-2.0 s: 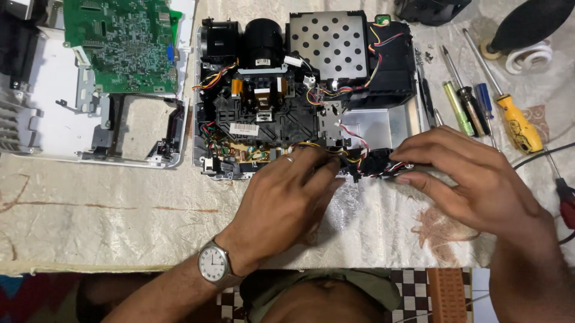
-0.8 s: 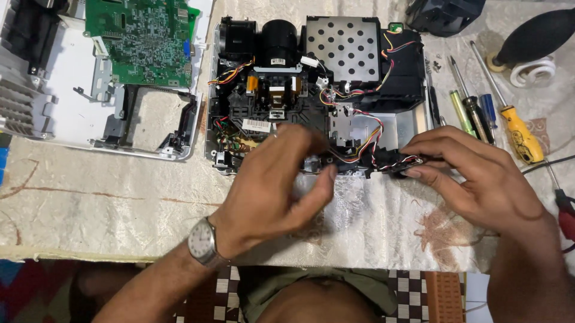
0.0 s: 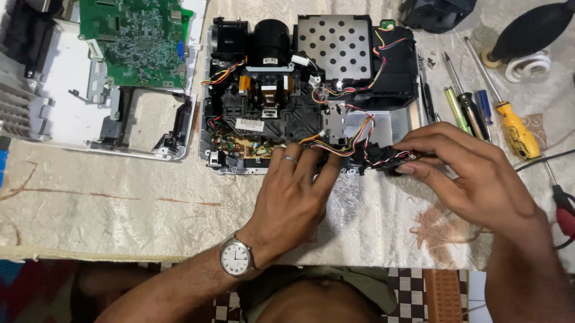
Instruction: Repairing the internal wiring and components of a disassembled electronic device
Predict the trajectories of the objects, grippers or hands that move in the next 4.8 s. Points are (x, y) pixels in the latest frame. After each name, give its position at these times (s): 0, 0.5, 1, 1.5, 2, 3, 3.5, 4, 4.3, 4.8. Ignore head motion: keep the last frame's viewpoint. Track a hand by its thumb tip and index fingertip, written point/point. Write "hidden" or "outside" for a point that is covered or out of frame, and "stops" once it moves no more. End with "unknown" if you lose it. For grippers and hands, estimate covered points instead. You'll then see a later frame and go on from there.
left hand: (313, 179)/(337, 150) (320, 172)/(331, 153) (309, 180)/(332, 151) (318, 176)/(337, 149) (318, 182)/(342, 152) (303, 178)/(339, 151) (309, 179)/(340, 150) (305, 176)/(340, 148) (312, 180)/(343, 145) (324, 172)/(343, 143)
right hand: (404, 173)/(395, 145) (406, 169)/(399, 145) (410, 164)/(401, 143) (407, 167)/(401, 142) (405, 168)/(400, 144) (411, 157)/(403, 136) (412, 153)/(406, 135) (416, 161)/(405, 143) stops

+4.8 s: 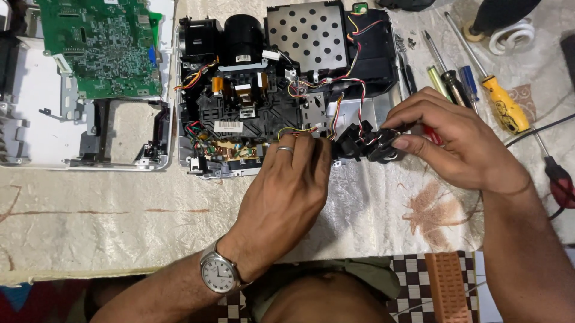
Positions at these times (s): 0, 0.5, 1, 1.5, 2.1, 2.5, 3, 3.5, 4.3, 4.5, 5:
black plastic fan assembly with colored wires: (362, 144) (356, 146) (353, 145) (355, 149) (349, 152) (353, 154) (353, 154) (353, 149) (345, 153) stops
left hand: (307, 167)/(322, 136) (303, 168)/(325, 141) (302, 169)/(316, 142) (306, 171)/(315, 150) (294, 177)/(319, 148) (305, 143)/(312, 126) (340, 124)/(333, 120) (290, 151)/(293, 136) (318, 164)/(306, 150) (305, 171)/(310, 150) (314, 170)/(311, 144)
right hand: (396, 144)/(386, 126) (391, 156)/(381, 131) (385, 156)/(380, 133) (384, 158)/(379, 134) (386, 170)/(379, 142) (387, 174)/(379, 149) (389, 173)/(379, 146) (387, 163)/(381, 137) (383, 168)/(370, 137) stops

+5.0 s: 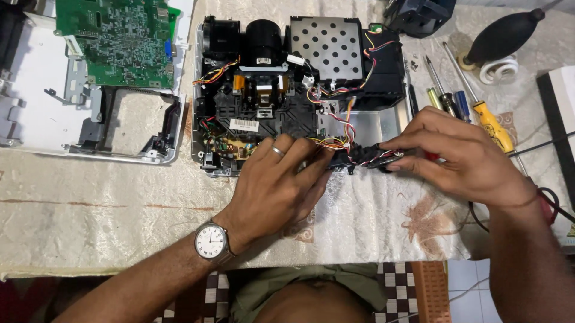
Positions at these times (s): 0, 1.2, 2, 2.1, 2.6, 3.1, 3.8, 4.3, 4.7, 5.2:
black plastic fan assembly with colored wires: (361, 157) (357, 157) (353, 153) (353, 152) (347, 156) (350, 156) (353, 152) (349, 156) stops
left hand: (330, 172)/(330, 146) (333, 163)/(330, 148) (319, 163)/(329, 144) (321, 163)/(329, 145) (331, 168)/(329, 148) (324, 167)/(326, 146) (321, 166)/(324, 150) (322, 167)/(322, 154) (329, 168)/(326, 149) (335, 168)/(325, 153)
right hand: (393, 172)/(385, 145) (378, 176)/(366, 150) (374, 170)/(362, 147) (373, 169)/(362, 146) (368, 181)/(354, 151) (375, 170)/(362, 149) (373, 166)/(364, 142) (367, 174)/(361, 149) (365, 182)/(360, 156) (367, 181)/(359, 154)

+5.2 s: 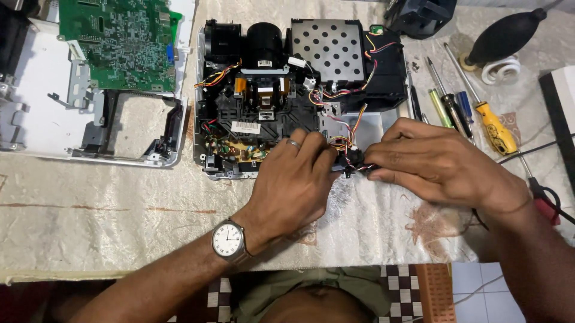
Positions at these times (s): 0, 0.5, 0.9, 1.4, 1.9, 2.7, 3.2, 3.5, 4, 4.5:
black plastic fan assembly with colored wires: (354, 160) (358, 158) (358, 159) (357, 158) (358, 161) (367, 161) (369, 162) (367, 160) (365, 161) (368, 166)
left hand: (339, 169)/(328, 154) (344, 166)/(335, 147) (344, 167)/(336, 149) (326, 164)/(335, 150) (338, 173)/(337, 155) (357, 177)/(339, 149) (356, 178)/(342, 151) (354, 179)/(346, 148) (351, 180)/(343, 149) (352, 185)/(342, 157)
right hand: (371, 182)/(363, 155) (377, 176)/(370, 154) (377, 179)/(370, 154) (374, 181)/(367, 155) (378, 185)/(368, 159) (414, 173)/(395, 152) (421, 172)/(400, 139) (413, 181)/(399, 144) (401, 170)/(405, 153) (402, 176)/(408, 150)

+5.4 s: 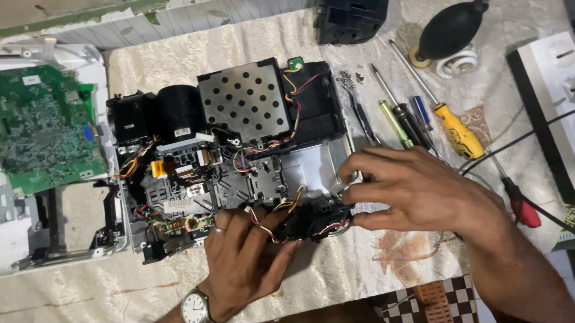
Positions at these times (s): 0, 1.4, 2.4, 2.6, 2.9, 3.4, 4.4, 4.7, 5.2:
black plastic fan assembly with colored wires: (307, 220) (306, 212) (293, 221) (294, 220) (288, 223) (279, 233) (292, 221) stops
left hand: (295, 242)/(282, 212) (312, 202)/(295, 175) (254, 265)/(232, 232) (254, 246)/(244, 227) (253, 238)/(247, 225) (245, 266)/(238, 235) (252, 272)/(249, 257) (258, 273)/(257, 267) (239, 283)/(248, 250)
right hand: (354, 225)/(349, 201) (357, 220)/(341, 197) (348, 222)/(340, 200) (349, 223)/(344, 196) (338, 231)/(314, 211) (338, 236)/(308, 215) stops

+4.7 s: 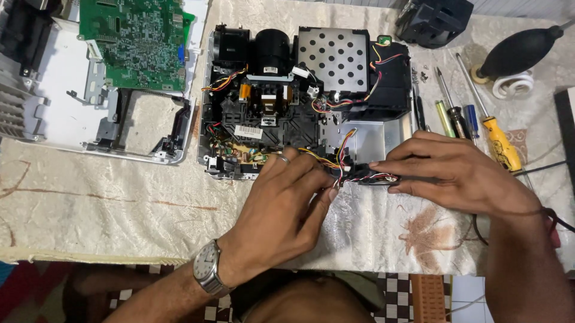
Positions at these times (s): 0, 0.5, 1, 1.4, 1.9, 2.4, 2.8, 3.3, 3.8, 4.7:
left hand: (335, 190)/(328, 190) (333, 180)/(338, 161) (333, 179)/(323, 160) (338, 178)/(327, 161) (327, 190)/(329, 162) (332, 178)/(352, 172) (302, 188)/(299, 174) (313, 181)/(317, 162) (316, 186)/(328, 163) (304, 189)/(335, 165)
right hand: (398, 191)/(375, 164) (393, 195)/(373, 165) (387, 197)/(374, 168) (387, 196)/(375, 162) (391, 195)/(380, 167) (395, 191)/(376, 171) (391, 197)/(378, 168) (392, 195)/(390, 174) (389, 190)/(387, 169) (413, 185)/(398, 163)

